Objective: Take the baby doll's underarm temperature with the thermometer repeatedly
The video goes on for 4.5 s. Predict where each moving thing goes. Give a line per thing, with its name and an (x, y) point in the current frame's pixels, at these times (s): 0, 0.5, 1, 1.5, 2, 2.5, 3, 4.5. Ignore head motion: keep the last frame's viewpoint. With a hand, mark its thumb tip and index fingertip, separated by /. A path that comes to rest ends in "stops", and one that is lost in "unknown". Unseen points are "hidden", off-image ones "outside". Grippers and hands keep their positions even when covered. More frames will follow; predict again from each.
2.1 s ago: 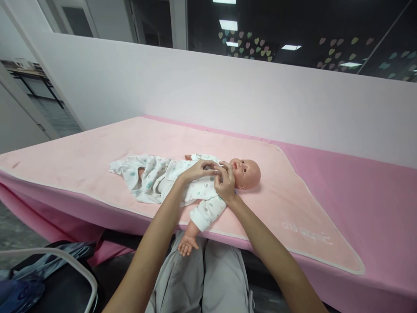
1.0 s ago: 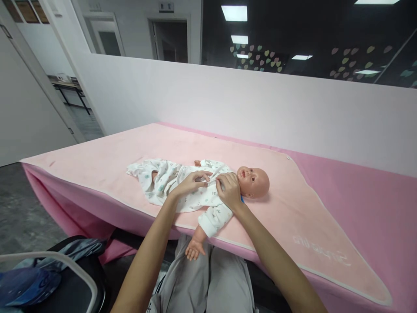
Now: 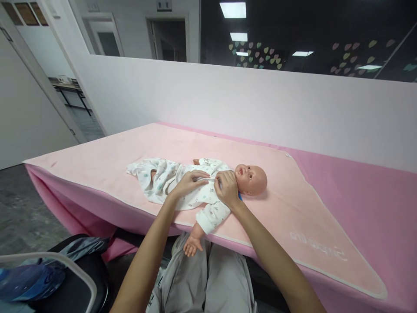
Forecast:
left hand: (209, 182)/(211, 179) (206, 185)/(205, 177) (191, 184)/(192, 183) (191, 185)/(192, 185) (191, 180)/(194, 178) stops

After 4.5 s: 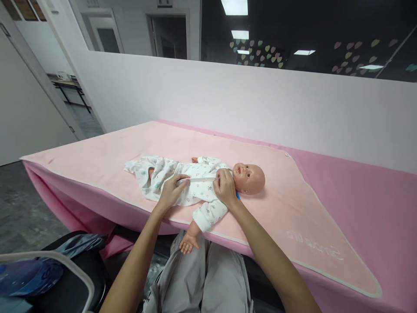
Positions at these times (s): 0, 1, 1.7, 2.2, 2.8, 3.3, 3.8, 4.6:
thermometer with blue end: (238, 196) (238, 196) (245, 208) hidden hidden hidden hidden hidden
left hand: (188, 180)/(190, 179) (189, 166)/(193, 167) (220, 162)/(219, 159) (213, 159)/(213, 155) (203, 153)/(203, 152) (207, 158)/(203, 161) (207, 159)/(202, 165) (206, 158)/(202, 165)
right hand: (218, 179)/(216, 180) (218, 180)/(215, 180) (257, 220)/(255, 223) (221, 163)/(219, 162) (221, 166)/(217, 167) (218, 167)/(214, 169) (240, 169)/(238, 167) (263, 167)/(250, 169)

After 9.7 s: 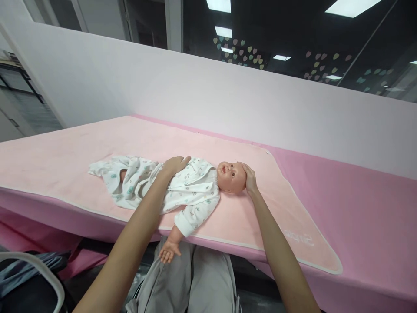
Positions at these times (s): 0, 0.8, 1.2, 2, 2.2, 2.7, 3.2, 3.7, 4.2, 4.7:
thermometer with blue end: hidden hidden hidden hidden hidden hidden hidden hidden (215, 157) (205, 141)
left hand: (189, 158)/(185, 163) (189, 158)/(185, 164) (190, 158)/(185, 164) (190, 158)/(185, 164) (189, 158)/(185, 164) (189, 158)/(185, 164) (194, 153)/(196, 149) (199, 159)/(200, 156) (203, 162)/(206, 162) (191, 151)/(192, 148)
right hand: (243, 164)/(238, 164) (243, 165)/(237, 168) (243, 165)/(237, 168) (243, 165)/(237, 168) (244, 165)/(237, 168) (244, 165)/(239, 165) (243, 170)/(242, 166) (204, 168)/(203, 171) (222, 151)/(221, 155) (224, 139)/(223, 145)

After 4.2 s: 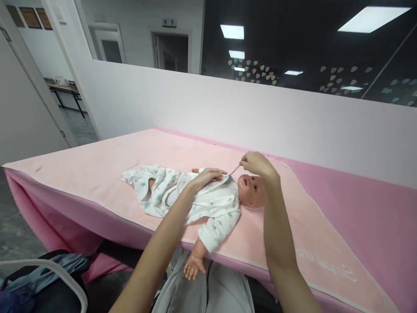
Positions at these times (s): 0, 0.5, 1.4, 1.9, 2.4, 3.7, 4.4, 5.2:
thermometer with blue end: (235, 170) (229, 154) (239, 171) (254, 221) hidden (252, 214) stops
left hand: (224, 175)/(226, 175) (213, 163)/(214, 160) (229, 189)/(230, 186) (229, 188)/(230, 188) (227, 188)/(229, 187) (226, 185)/(227, 182) (224, 192)/(227, 188) (226, 191)/(225, 188)
right hand: (244, 164)/(242, 169) (249, 153)/(246, 159) (257, 164)/(252, 166) (260, 240)/(256, 239) (229, 189)/(222, 186) stops

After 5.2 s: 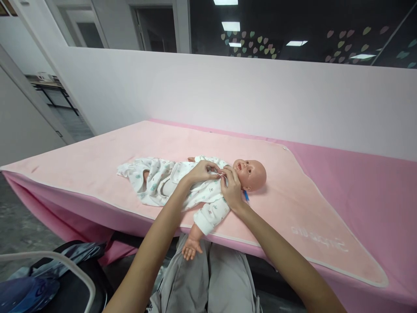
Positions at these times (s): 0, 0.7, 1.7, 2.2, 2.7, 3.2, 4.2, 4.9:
left hand: (221, 176)/(220, 174) (218, 178)/(222, 169) (217, 173)/(221, 168) (219, 173)/(221, 169) (218, 172)/(222, 170) (217, 173)/(221, 172) (217, 172)/(221, 171) (204, 186)/(207, 175)
right hand: (225, 176)/(218, 171) (225, 175)/(218, 170) (222, 180)/(215, 174) (223, 178)/(218, 170) (224, 179)/(217, 172) (223, 181)/(218, 173) (223, 181)/(216, 175) (210, 178)/(204, 179)

